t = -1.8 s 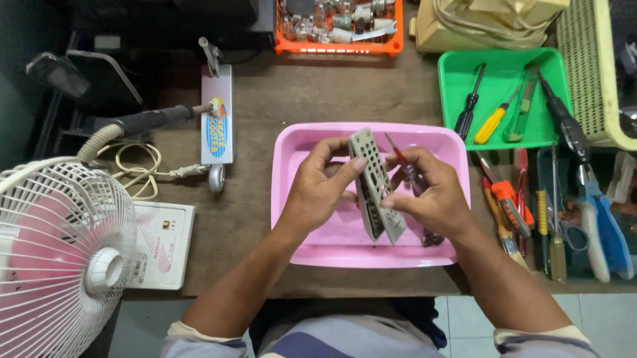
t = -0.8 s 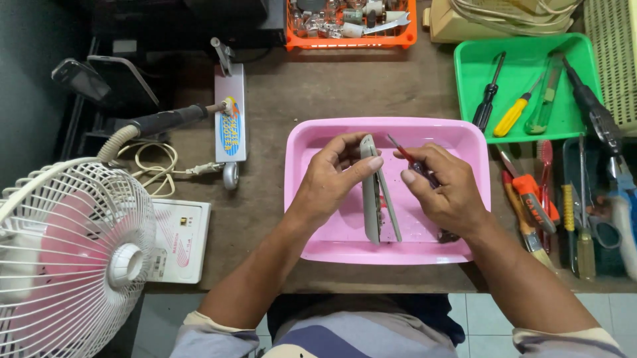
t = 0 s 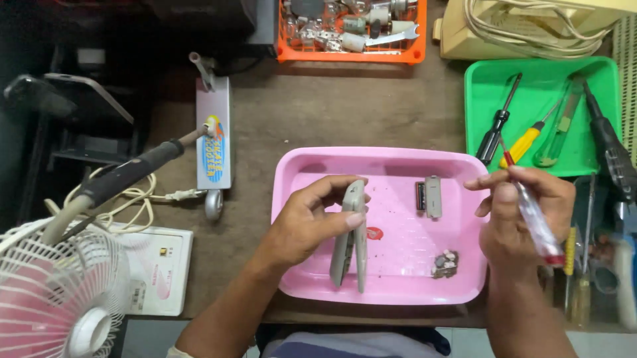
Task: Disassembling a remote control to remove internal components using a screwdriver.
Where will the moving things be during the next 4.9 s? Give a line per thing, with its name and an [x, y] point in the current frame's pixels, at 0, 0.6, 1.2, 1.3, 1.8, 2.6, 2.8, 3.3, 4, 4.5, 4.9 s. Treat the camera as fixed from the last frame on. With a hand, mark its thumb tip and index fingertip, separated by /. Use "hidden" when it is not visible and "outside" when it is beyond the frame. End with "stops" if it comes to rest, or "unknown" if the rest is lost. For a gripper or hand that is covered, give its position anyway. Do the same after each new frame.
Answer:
gray remote control: [350, 235] [340, 234] [359, 225] [367, 230] [375, 248] [372, 229] stops
clear and red screwdriver: [527, 207] [498, 191] [520, 219] [530, 223] [581, 299] [568, 281] [553, 275] [542, 283] [539, 284] stops
left hand: [359, 220]/[363, 186] [341, 214]/[350, 184] [374, 236]/[376, 187] [383, 243]/[387, 191] [389, 278]/[410, 218] [404, 240]/[403, 208] [405, 239]/[401, 208] [408, 242]/[402, 212] [408, 238]/[400, 209] [409, 239]/[397, 212] [411, 236]/[394, 211]
right hand: [502, 189]/[515, 176] [479, 170]/[484, 160] [491, 202]/[493, 182] [500, 201]/[496, 185] [498, 294]/[519, 266] [493, 266]/[538, 251] [475, 259]/[521, 246] [468, 267]/[510, 252] [480, 285]/[485, 261] [485, 283]/[490, 260] [469, 276]/[500, 256]

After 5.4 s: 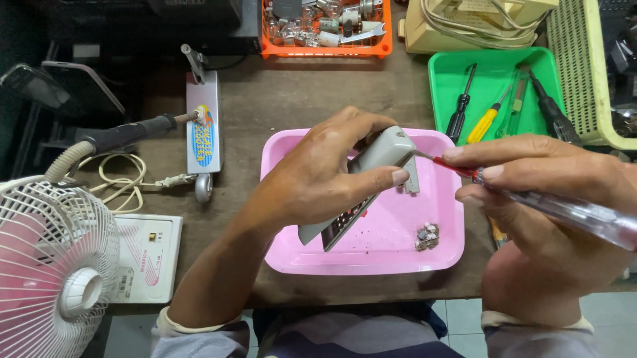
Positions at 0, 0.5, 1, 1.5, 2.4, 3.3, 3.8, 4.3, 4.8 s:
gray remote control: [362, 173] [357, 172] [357, 181] [359, 163] [353, 158] [352, 143] [354, 137] [355, 123] [357, 119]
clear and red screwdriver: [538, 201] [519, 216] [511, 210] [492, 204] [510, 202] [481, 184] [494, 182] [479, 182] [490, 177]
left hand: [400, 175]/[399, 134] [399, 162]/[387, 126] [402, 158]/[389, 128] [395, 153]/[380, 123] [395, 147]/[373, 113] [385, 136]/[366, 105] [388, 134]/[367, 99] [383, 127]/[363, 91] [385, 126]/[362, 89]
right hand: [465, 199]/[498, 180] [458, 215]/[477, 189] [443, 199]/[470, 184] [418, 192]/[451, 178] [441, 185]/[480, 170] [422, 162]/[464, 159] [427, 167]/[471, 155] [419, 165]/[461, 158] [431, 158]/[471, 151]

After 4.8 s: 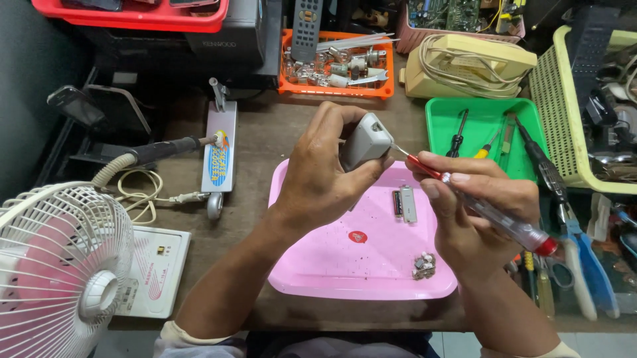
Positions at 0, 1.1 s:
gray remote control: [362, 149] [386, 159]
clear and red screwdriver: [476, 203] [529, 209]
left hand: [386, 156]/[368, 125] [400, 171]/[395, 131]
right hand: [426, 185]/[459, 180] [469, 205]/[506, 188]

